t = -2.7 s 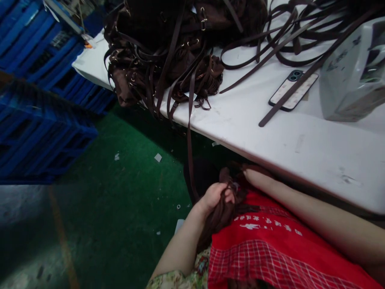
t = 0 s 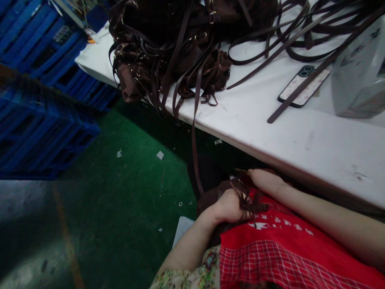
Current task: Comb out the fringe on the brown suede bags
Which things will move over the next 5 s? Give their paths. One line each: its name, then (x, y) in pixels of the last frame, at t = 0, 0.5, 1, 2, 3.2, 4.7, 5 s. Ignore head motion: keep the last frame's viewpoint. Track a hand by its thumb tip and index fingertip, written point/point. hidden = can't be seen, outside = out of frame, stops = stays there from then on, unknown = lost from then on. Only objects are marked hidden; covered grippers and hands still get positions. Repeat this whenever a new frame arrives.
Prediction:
yellow wide-tooth comb: (242, 172) (244, 158) (231, 184) (248, 160) (230, 159) (223, 162) (230, 163)
brown suede fringed bag: (220, 212) (225, 212) (225, 212) (225, 205) (210, 201) (215, 203) (214, 196)
left hand: (247, 213)/(242, 211) (237, 180)/(233, 195) (249, 201)/(242, 196) (213, 171)/(215, 185) (221, 164)/(225, 172) (220, 156)/(229, 163) (206, 147)/(219, 160)
right hand: (250, 179)/(249, 183) (252, 164)/(251, 172) (243, 188)/(241, 187) (245, 174)/(243, 168) (224, 176)/(228, 177) (218, 179)/(226, 178) (223, 177)/(233, 180)

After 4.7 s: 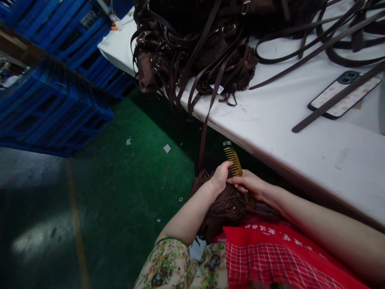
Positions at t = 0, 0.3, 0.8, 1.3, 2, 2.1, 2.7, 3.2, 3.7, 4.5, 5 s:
yellow wide-tooth comb: (235, 166) (243, 168) (251, 173) (262, 173) (238, 190) (239, 191) (243, 181) (257, 171) (248, 195) (249, 182) (261, 176)
brown suede fringed bag: (221, 207) (221, 200) (227, 211) (230, 211) (226, 214) (226, 217) (226, 208) (225, 209) (227, 212) (224, 204) (224, 204)
left hand: (232, 159)/(240, 167) (219, 148)/(230, 163) (255, 201)/(261, 200) (251, 194)/(250, 203) (252, 202)/(247, 210) (255, 202)/(247, 213) (255, 199)/(248, 215) (252, 195)/(248, 208) (264, 209)/(260, 205) (257, 220)/(250, 221) unknown
right hand: (228, 183)/(236, 183) (234, 182)/(244, 186) (241, 184)/(251, 188) (261, 173)/(264, 185) (252, 198)/(252, 203) (252, 199)/(252, 203) (252, 188)/(249, 187) (265, 177)/(265, 185) (260, 201)/(257, 202) (260, 195)/(259, 196) (273, 186)/(274, 191)

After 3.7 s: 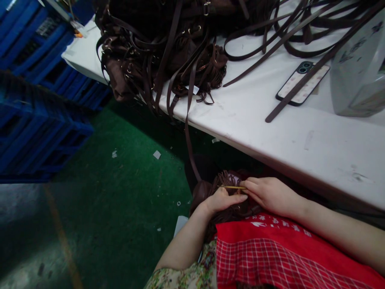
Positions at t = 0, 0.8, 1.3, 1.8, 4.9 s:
yellow wide-tooth comb: (235, 188) (236, 175) (245, 168) (242, 183) hidden
brown suede fringed bag: (217, 209) (215, 201) (215, 201) (215, 201) hidden
left hand: (249, 199)/(246, 195) (246, 210)/(240, 212) unknown
right hand: (246, 191)/(244, 193) (247, 186)/(247, 187) (255, 175)/(258, 180) (257, 188)/(257, 189) unknown

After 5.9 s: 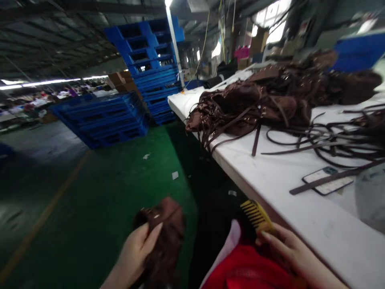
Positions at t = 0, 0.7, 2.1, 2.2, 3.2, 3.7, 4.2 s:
yellow wide-tooth comb: (260, 222) (244, 217) (260, 227) (258, 226) (261, 211) (259, 210) (261, 207)
brown suede fringed bag: (162, 245) (226, 233) (212, 243) (214, 242) (226, 237) (219, 233) (228, 232)
left hand: (173, 223)/(173, 229) (225, 216)/(228, 224) (225, 228)/(230, 231) (227, 229)/(232, 232) (247, 215)/(254, 222) (226, 215)/(232, 219) (249, 227)/(249, 225)
right hand: (263, 233)/(258, 237) (242, 234)/(240, 216) (254, 235)/(253, 230) (250, 232)/(249, 231) (249, 216)/(253, 218) (246, 215)/(251, 217) (248, 210)/(252, 214)

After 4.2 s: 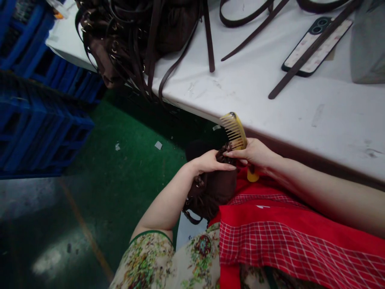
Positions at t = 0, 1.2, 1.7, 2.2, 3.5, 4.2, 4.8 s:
yellow wide-tooth comb: (239, 140) (228, 154) (240, 146) (231, 162) (222, 160) (225, 156) (224, 159)
brown suede fringed bag: (214, 186) (208, 195) (223, 188) (222, 190) (213, 189) stops
left hand: (233, 169)/(234, 162) (222, 183)/(227, 164) (241, 174)/(248, 178) (249, 175)/(245, 186) (244, 176)/(243, 187) (241, 173)/(236, 185) (238, 171)/(233, 185)
right hand: (225, 154)/(232, 153) (216, 164)/(233, 165) (247, 152)/(246, 155) (239, 167)/(242, 170) (236, 164)/(235, 161) (231, 156)/(234, 161) (234, 164)/(233, 163)

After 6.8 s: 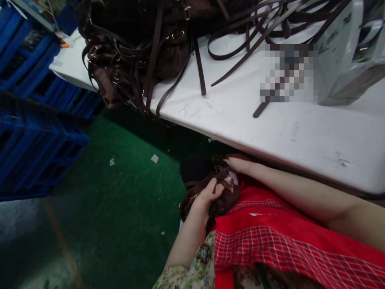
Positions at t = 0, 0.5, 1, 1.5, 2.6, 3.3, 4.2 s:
yellow wide-tooth comb: (220, 159) (224, 174) hidden hidden (228, 171) (230, 169) (225, 173)
left hand: (231, 180)/(235, 190) (231, 182)/(232, 191) (235, 176)/(234, 189) (233, 178)/(232, 190) (235, 175)/(235, 186) (238, 177)/(235, 185) (237, 180)/(234, 190)
right hand: (224, 163)/(227, 164) (235, 179)/(237, 179) (232, 174)/(233, 175) unknown

